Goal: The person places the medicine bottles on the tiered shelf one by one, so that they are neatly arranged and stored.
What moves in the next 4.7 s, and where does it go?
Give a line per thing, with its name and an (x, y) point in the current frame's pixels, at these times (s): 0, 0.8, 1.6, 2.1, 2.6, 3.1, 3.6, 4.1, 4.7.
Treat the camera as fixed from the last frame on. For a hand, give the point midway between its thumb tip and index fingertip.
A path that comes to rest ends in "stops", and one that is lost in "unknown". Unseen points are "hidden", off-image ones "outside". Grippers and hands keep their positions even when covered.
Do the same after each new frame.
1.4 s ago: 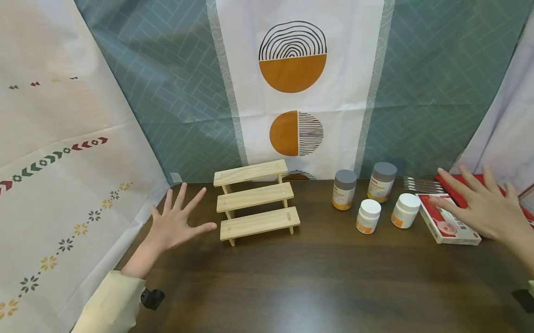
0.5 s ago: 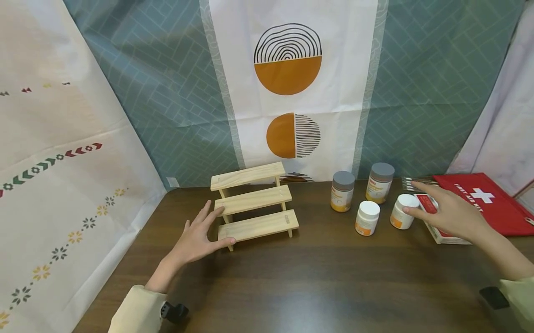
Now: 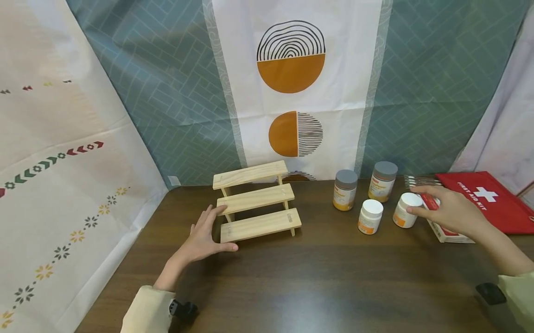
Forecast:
small white pill bottle with orange label: (407, 210) (407, 211) (409, 202) (403, 182) (373, 168) (318, 161) (270, 157) (245, 156) (233, 163)
left hand: (229, 226) (228, 226) (227, 224) (225, 219) stops
right hand: (408, 201) (408, 202) (412, 192) (407, 173) (375, 158) (315, 149) (265, 148) (239, 146) (226, 152)

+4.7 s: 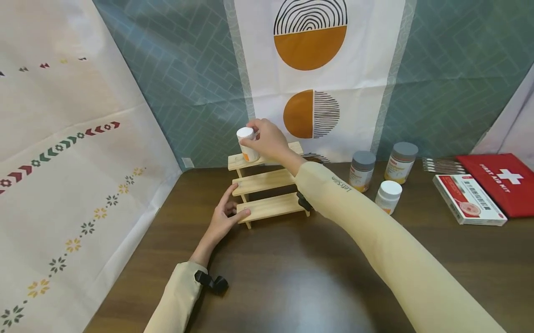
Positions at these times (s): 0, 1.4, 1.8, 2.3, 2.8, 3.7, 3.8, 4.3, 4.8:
right hand: (240, 134) (263, 153) (279, 159) (315, 167) (356, 165) (385, 174) (384, 176) (379, 186) (381, 190)

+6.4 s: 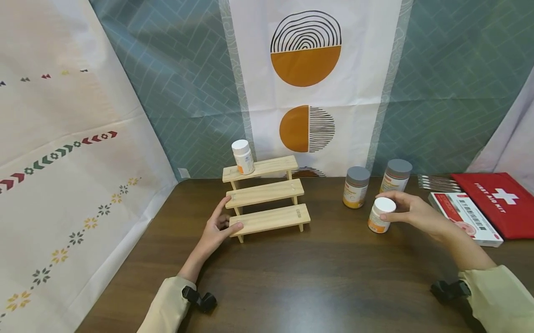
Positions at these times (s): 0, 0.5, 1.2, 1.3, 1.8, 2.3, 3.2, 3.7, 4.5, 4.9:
small white pill bottle with orange label: (381, 215) (381, 215) (372, 214) (370, 213) (347, 201) (322, 177) (279, 160) (278, 151) stops
right hand: (377, 207) (377, 207) (370, 206) (367, 205) (344, 193) (317, 167) (271, 149) (272, 140) stops

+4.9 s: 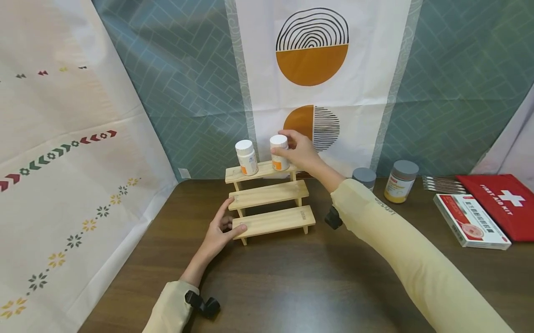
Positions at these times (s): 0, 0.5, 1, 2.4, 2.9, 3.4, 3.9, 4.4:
right hand: (273, 140) (290, 138) (321, 141) (388, 158) (402, 156) (406, 155) (399, 162) (396, 164)

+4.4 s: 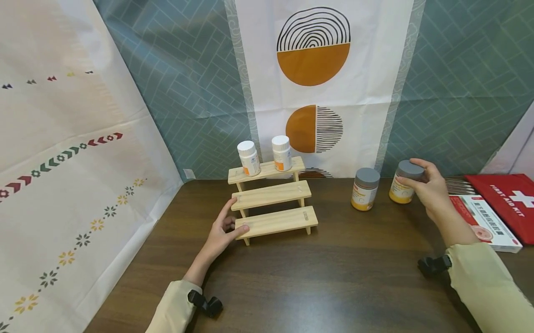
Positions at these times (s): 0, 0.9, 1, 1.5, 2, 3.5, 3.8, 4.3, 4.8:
gray-capped bottle with white and yellow label: (406, 181) (407, 183) (406, 183) (405, 180) (408, 174) (409, 158) (407, 157) (393, 162) (367, 171)
right hand: (401, 164) (400, 165) (401, 165) (401, 161) (405, 156) (413, 142) (412, 142) (396, 147) (368, 155)

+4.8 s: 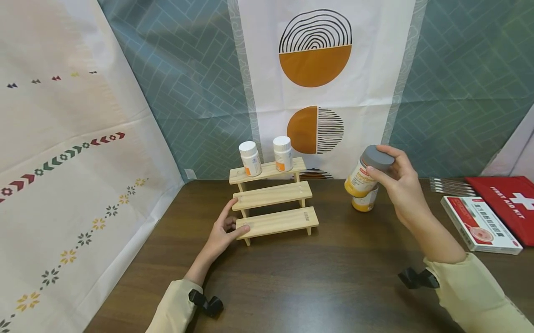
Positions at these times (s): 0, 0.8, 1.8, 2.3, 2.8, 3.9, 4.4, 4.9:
gray-capped bottle with white and yellow label: (368, 171) (323, 178) (264, 180) (259, 181) stops
right hand: (369, 156) (321, 163) (257, 168) (251, 170) (247, 169) (292, 173) (320, 176) (359, 165)

